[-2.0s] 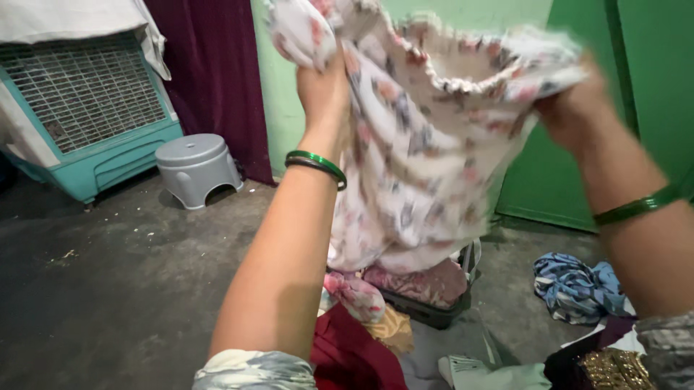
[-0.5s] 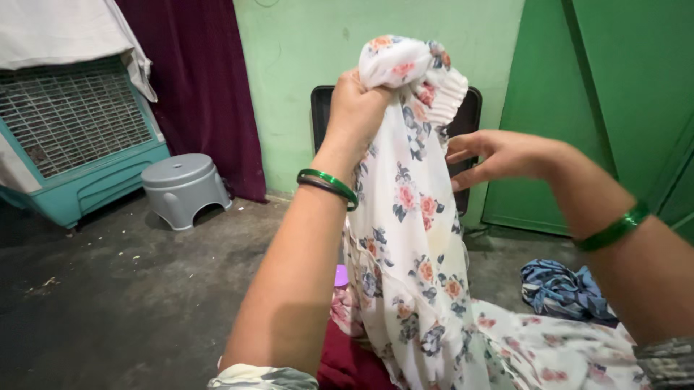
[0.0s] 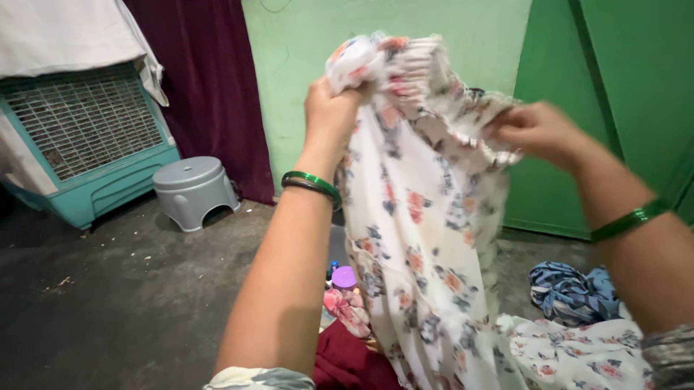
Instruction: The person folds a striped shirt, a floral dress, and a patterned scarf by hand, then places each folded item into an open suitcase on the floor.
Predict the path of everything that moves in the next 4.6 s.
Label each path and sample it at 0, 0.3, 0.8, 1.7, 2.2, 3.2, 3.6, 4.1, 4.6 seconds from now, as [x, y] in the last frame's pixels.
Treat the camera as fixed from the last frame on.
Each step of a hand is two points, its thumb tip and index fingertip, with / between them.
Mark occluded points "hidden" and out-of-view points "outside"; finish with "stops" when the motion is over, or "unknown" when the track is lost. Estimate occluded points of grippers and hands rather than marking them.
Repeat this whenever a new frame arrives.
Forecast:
white floral dress: [425, 222] [460, 248] [488, 253] [457, 257] [418, 263] [470, 234] [473, 242] [460, 244] [461, 235]
left hand: [360, 89]/[365, 77] [367, 126]/[360, 102] [466, 242]/[468, 187] [380, 148]/[376, 132] [408, 140]/[410, 128] [397, 118]/[399, 117] [397, 122]/[398, 123] [399, 134]/[393, 130] [395, 111]/[381, 118]
right hand: [496, 141]/[485, 134] [528, 75]/[531, 108] [509, 77]/[514, 113] [555, 130]/[561, 126] [461, 184]/[446, 166] [562, 81]/[566, 69] [589, 98]/[562, 73] [565, 106]/[549, 84] [534, 103]/[519, 99]

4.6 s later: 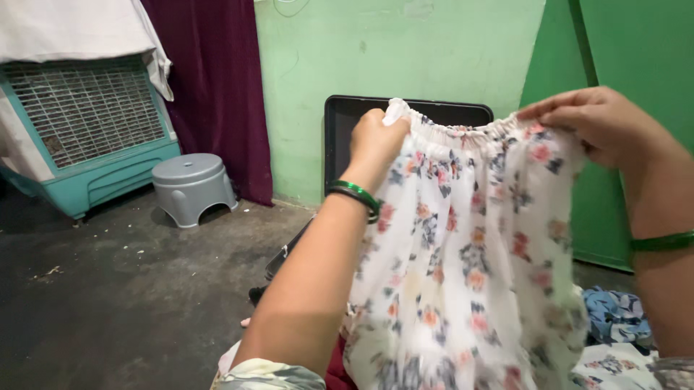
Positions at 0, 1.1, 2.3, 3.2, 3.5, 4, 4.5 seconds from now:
white floral dress: [466, 249] [453, 275] [504, 246] [502, 251] [482, 248] [491, 250] [468, 218]
left hand: [408, 122]/[394, 128] [441, 128]/[425, 104] [452, 221]/[447, 213] [467, 246]/[484, 237] [414, 219]/[420, 221] [437, 249]/[413, 227] [376, 183]/[383, 176]
right hand: [545, 124]/[530, 119] [492, 112]/[476, 88] [578, 75]/[634, 37] [546, 87]/[601, 56] [558, 83]/[623, 49] [557, 87]/[616, 50] [600, 78]/[641, 55]

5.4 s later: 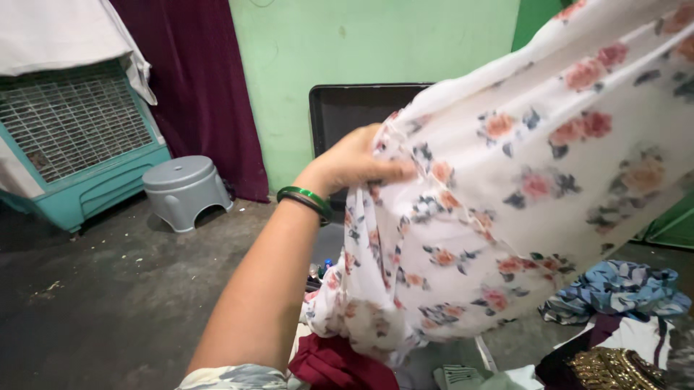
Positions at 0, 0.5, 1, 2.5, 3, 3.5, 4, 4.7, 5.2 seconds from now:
white floral dress: [488, 184] [414, 236] [435, 181] [460, 212] [473, 201] [470, 207] [438, 243] [493, 232] [441, 209]
left hand: [405, 166]/[408, 150] [356, 114]/[371, 118] [365, 107]/[367, 92] [362, 146]/[367, 119] [323, 120]/[319, 111] [331, 70]/[349, 68] [433, 100]/[436, 84] [476, 181]/[474, 157] [422, 130]/[411, 117]
right hand: [507, 90]/[505, 81] [450, 185]/[436, 191] [508, 105]/[489, 94] [572, 78]/[564, 51] [618, 36]/[602, 33] [586, 3]/outside [431, 90]/[446, 55] [541, 39]/[552, 60] [499, 74]/[484, 95]

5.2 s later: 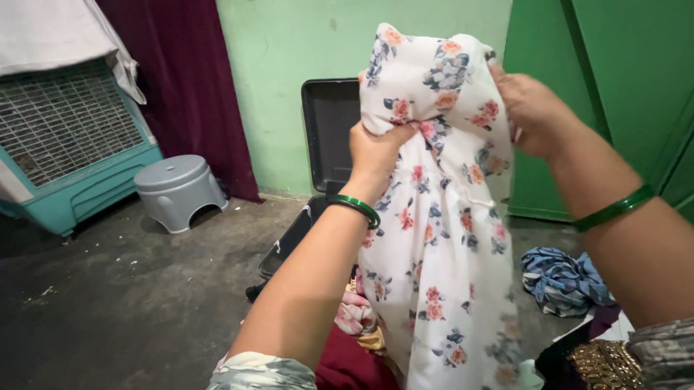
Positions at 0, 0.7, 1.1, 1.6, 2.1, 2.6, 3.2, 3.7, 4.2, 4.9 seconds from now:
white floral dress: [436, 206] [425, 214] [439, 216] [449, 220] [439, 210] [436, 175] [452, 207] [345, 125] [371, 124] [431, 103]
left hand: [415, 127]/[404, 114] [398, 154]/[405, 123] [401, 170]/[417, 142] [415, 182]/[424, 142] [411, 124]/[406, 113] [418, 116]/[412, 98] [419, 140]/[425, 143] [335, 91]/[363, 86] [376, 103]/[395, 99] [405, 87]/[429, 79]
right hand: [491, 69]/[476, 90] [460, 141]/[444, 133] [493, 54]/[492, 58] [462, 68]/[451, 71] [478, 87]/[476, 91] [436, 125]/[440, 91] [429, 103]/[466, 81] [382, 191]/[421, 106] [392, 184]/[397, 155] [413, 177]/[409, 176]

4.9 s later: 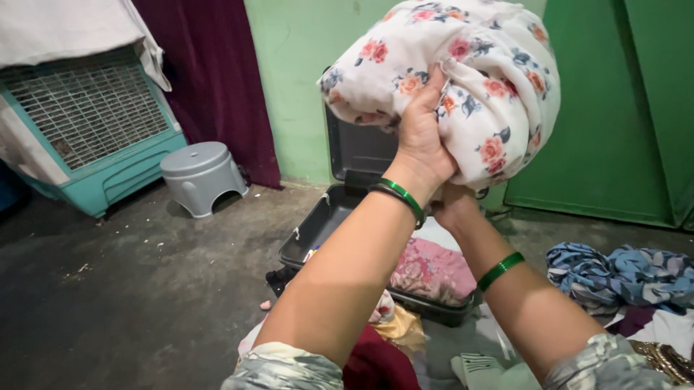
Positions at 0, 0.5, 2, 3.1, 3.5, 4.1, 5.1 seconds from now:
white floral dress: [461, 87] [490, 111] [487, 94] [397, 99] [452, 93] [460, 115] [418, 140]
left hand: [435, 69]/[461, 60] [437, 134]/[440, 147] [437, 104]/[447, 99] [405, 129]/[402, 119] [419, 122]/[437, 115] [405, 102]/[389, 88] [361, 128]/[406, 126]
right hand: [438, 164]/[433, 164] [477, 111]/[460, 103] [476, 116]/[470, 105] [484, 90]/[423, 96] [519, 118]/[469, 94] [525, 116]/[470, 92] [425, 167]/[409, 142]

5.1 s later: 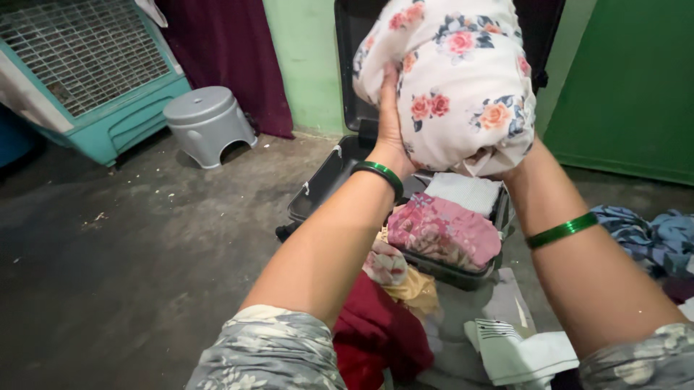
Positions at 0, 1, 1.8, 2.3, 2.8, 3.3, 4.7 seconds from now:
white floral dress: [455, 81] [461, 155] [459, 181] [457, 175] [462, 172] [460, 172] [470, 171]
left hand: [387, 66]/[440, 64] [448, 163]/[427, 170] [469, 175]/[444, 153] [472, 205]/[441, 172] [476, 199]/[436, 171] [467, 193]/[437, 173] [561, 211]/[531, 208]
right hand: [461, 115]/[444, 85] [490, 154]/[487, 149] [493, 189]/[487, 168] [475, 187]/[492, 171] [461, 192]/[480, 163] [474, 215]/[482, 172] [637, 245]/[660, 244]

